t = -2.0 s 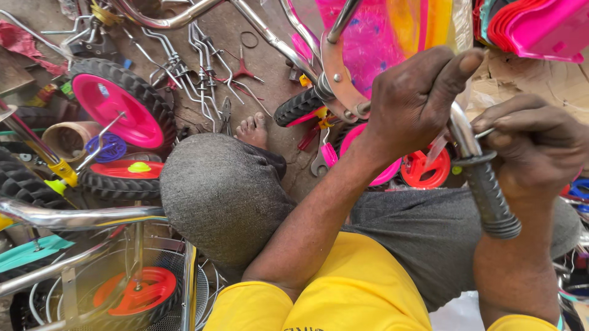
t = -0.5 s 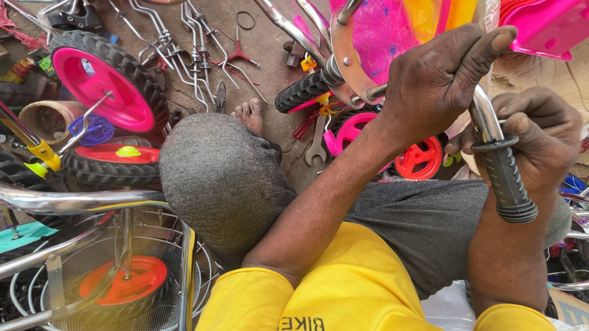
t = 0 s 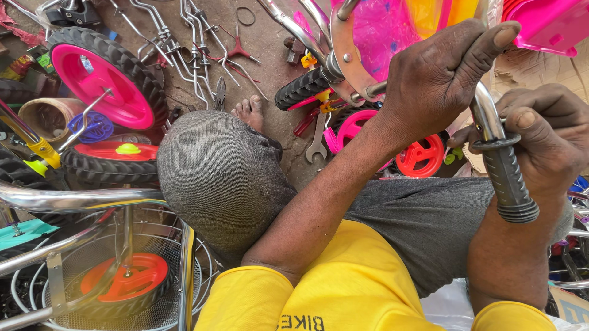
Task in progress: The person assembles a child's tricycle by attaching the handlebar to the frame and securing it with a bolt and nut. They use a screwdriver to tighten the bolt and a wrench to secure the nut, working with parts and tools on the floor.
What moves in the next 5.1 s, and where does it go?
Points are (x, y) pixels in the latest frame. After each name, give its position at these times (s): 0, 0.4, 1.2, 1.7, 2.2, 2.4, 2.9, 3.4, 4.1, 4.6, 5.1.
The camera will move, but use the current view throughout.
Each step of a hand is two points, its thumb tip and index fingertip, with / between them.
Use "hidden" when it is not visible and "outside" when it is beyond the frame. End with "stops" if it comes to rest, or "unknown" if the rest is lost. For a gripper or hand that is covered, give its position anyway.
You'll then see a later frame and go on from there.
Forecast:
tricycle frame with chrome handlebar and black grips: (346, 57) (346, 56) (507, 46) (498, 104) (493, 85) stops
yellow and pink fairing in clear plastic wrap: (405, 23) (405, 22) (433, 18) (455, 16) (451, 4) stops
long steel bolt: (502, 120) (504, 116) (478, 118) (513, 45) (509, 39) (497, 42) (471, 49) (466, 47) (460, 44) stops
left hand: (497, 50)/(505, 37) (502, 46)/(501, 40) (471, 43)/(461, 58) (428, 133)/(421, 128) (362, 48)/(358, 44) (371, 34)/(370, 35) (353, 35)/(356, 35) (361, 33)/(362, 33) (384, 20)/(381, 24) (410, 14)/(406, 20) (418, 38)/(416, 31)
right hand: (526, 110)/(511, 126) (531, 108)/(511, 122) (522, 98)/(509, 108) (521, 50)/(524, 50) (513, 45)/(513, 46) (495, 46)/(495, 48) (475, 51)/(474, 53) (470, 53)/(469, 53) (465, 50)/(463, 48) stops

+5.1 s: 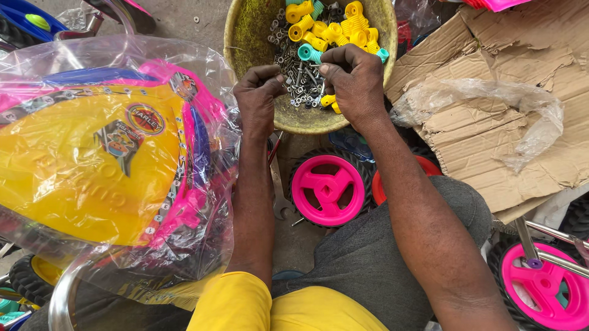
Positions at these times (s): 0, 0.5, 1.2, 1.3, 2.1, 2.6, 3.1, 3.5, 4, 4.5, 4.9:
tricycle frame with chrome handlebar and black grips: (63, 294) (63, 294) (63, 294) (63, 294) (63, 294) (63, 294) (63, 294) (63, 294) (102, 269) (89, 270) (90, 276)
yellow and pink fairing in clear plastic wrap: (110, 156) (110, 156) (110, 156) (110, 156) (110, 156) (110, 156) (110, 156) (110, 156) (119, 150) (127, 143) (122, 148)
long steel bolt: (315, 66) (302, 88) (309, 86) (308, 86) hidden hidden hidden hidden hidden hidden hidden
left hand: (281, 75)/(276, 66) (284, 90)/(283, 85) (294, 82)/(303, 81) (296, 82)/(303, 82) (267, 72)/(277, 62) (260, 63)/(269, 59) (265, 62)/(264, 61) (309, 89)/(305, 85) (243, 226)/(246, 216) (238, 189)/(199, 184) (213, 211)/(203, 207)
right hand: (323, 66)/(322, 62) (311, 89)/(311, 84) (317, 89)/(316, 85) (315, 89)/(316, 85) (315, 67)/(323, 66) (315, 70)/(323, 69) (313, 72)/(320, 67) (284, 67)/(288, 54) (223, 157)/(208, 148) (270, 137)/(267, 134) (255, 138)/(258, 134)

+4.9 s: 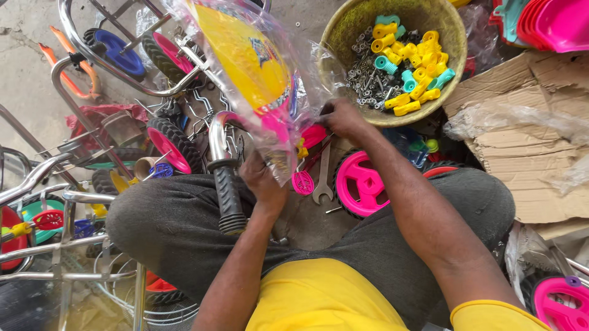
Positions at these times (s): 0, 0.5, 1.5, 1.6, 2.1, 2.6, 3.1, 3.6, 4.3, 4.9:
tricycle frame with chrome handlebar and black grips: (218, 136) (233, 127) (188, 146) (191, 146) (256, 129) (232, 144) (233, 140) (225, 146) (230, 149) (224, 143)
yellow and pink fairing in clear plastic wrap: (253, 69) (263, 66) (233, 79) (220, 80) (283, 59) (260, 69) (260, 68) (250, 68) (258, 76) (255, 73)
left hand: (286, 151)/(279, 146) (310, 146)/(291, 133) (320, 148)/(303, 134) (320, 149)/(314, 140) (331, 151)/(329, 135) (319, 155)/(312, 139) (329, 149)/(330, 142) (288, 164)/(284, 165) (286, 160)/(285, 155) (273, 135)/(269, 125)
right hand: (318, 121)/(321, 120) (330, 123)/(331, 117) (273, 127)/(295, 126) (261, 137)/(279, 134) (378, 86)/(367, 97) (354, 98)/(343, 98) (356, 94)/(347, 95) (357, 92)/(344, 93) (344, 103)/(330, 103) (340, 110)/(327, 108)

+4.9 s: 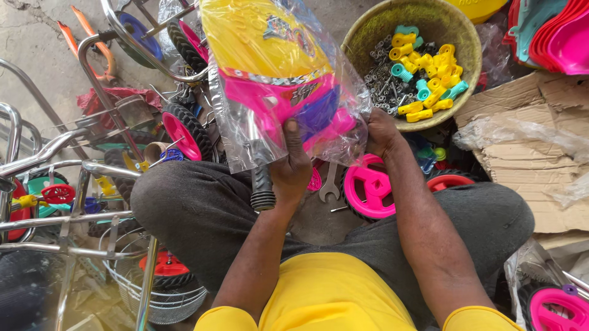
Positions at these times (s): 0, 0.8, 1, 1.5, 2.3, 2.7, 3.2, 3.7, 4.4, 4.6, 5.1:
tricycle frame with chrome handlebar and black grips: (253, 129) (249, 140) (244, 138) (243, 135) (256, 127) (270, 139) (262, 140) (265, 141) (266, 137) stops
yellow and pink fairing in clear plastic wrap: (281, 69) (275, 74) (266, 69) (263, 66) (274, 63) (282, 57) (286, 54) (279, 51) (282, 43) (281, 42) (280, 51)
long steel bolt: hidden (270, 145) (262, 137) (258, 134) hidden hidden hidden hidden hidden hidden hidden
left hand: (295, 128)/(292, 118) (281, 154)/(278, 138) (278, 150)/(272, 135) (276, 150)/(275, 154) (248, 157)/(251, 143) (278, 118)/(281, 96) (283, 104)/(285, 101) (282, 96)/(284, 99) (274, 98)/(274, 111) (268, 101)/(270, 112) (266, 106)/(266, 118)
right hand: (354, 113)/(342, 110) (288, 140)/(282, 133) (280, 133)/(274, 127) (271, 133)/(271, 126) (289, 117)/(287, 109) (308, 122)/(309, 114) (294, 142)/(313, 115) (288, 140)/(302, 123) (299, 131)/(306, 121) (302, 124)/(304, 121) (301, 131)/(302, 124)

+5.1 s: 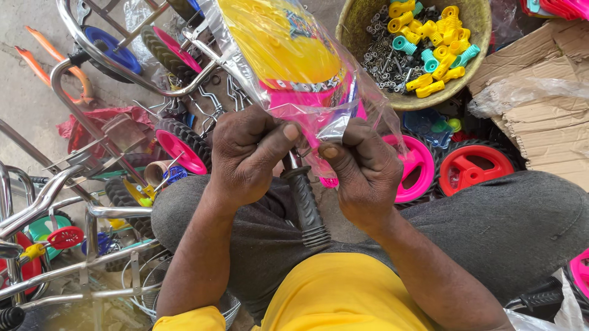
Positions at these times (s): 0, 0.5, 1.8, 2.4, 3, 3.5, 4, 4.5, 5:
tricycle frame with chrome handlebar and black grips: (291, 160) (293, 162) (247, 110) (275, 100) (327, 95) (295, 85) (298, 84) (290, 87) (282, 88)
yellow and pink fairing in clear plastic wrap: (294, 64) (291, 64) (273, 74) (360, 104) (430, 100) (386, 106) (392, 101) (379, 104) (365, 105)
left hand: (291, 129)/(289, 139) (294, 128)/(284, 141) (301, 125)/(302, 98) (339, 103)/(331, 88) unknown
right hand: (328, 146)/(328, 138) (327, 153)/(330, 147) (358, 116)/(342, 120) (419, 97)/(411, 90) (490, 68)/(465, 59) (476, 70)/(460, 56) (462, 72)/(452, 56) (450, 73)/(444, 50) (424, 77)/(424, 54)

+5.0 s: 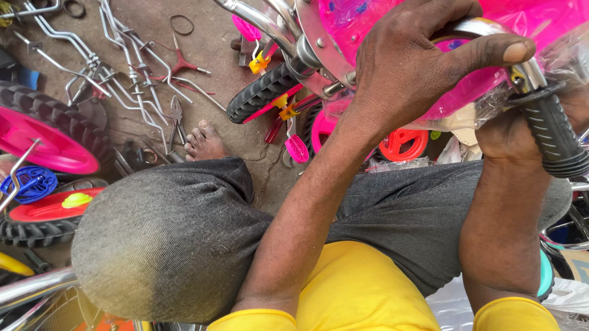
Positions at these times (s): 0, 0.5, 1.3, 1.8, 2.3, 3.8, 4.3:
tricycle frame with chrome handlebar and black grips: (322, 42) (317, 46) (319, 47) (316, 48) (320, 48) (385, 114) (313, 72)
yellow and pink fairing in clear plastic wrap: (479, 74) (476, 78) (474, 83) (470, 82) (474, 85) outside outside
left hand: (515, 60)/(471, 33) (506, 64)/(471, 19) (504, 80)/(471, 28) (501, 79)/(468, 30) (504, 81)/(472, 28) (254, 138)/(248, 123) (236, 122)/(228, 98)
right hand: (564, 50)/(547, 26) (557, 50)/(542, 25) (536, 67)/(526, 45) (543, 64)/(537, 40) (531, 65)/(528, 42) (433, 129)/(386, 129) (406, 75)/(350, 73)

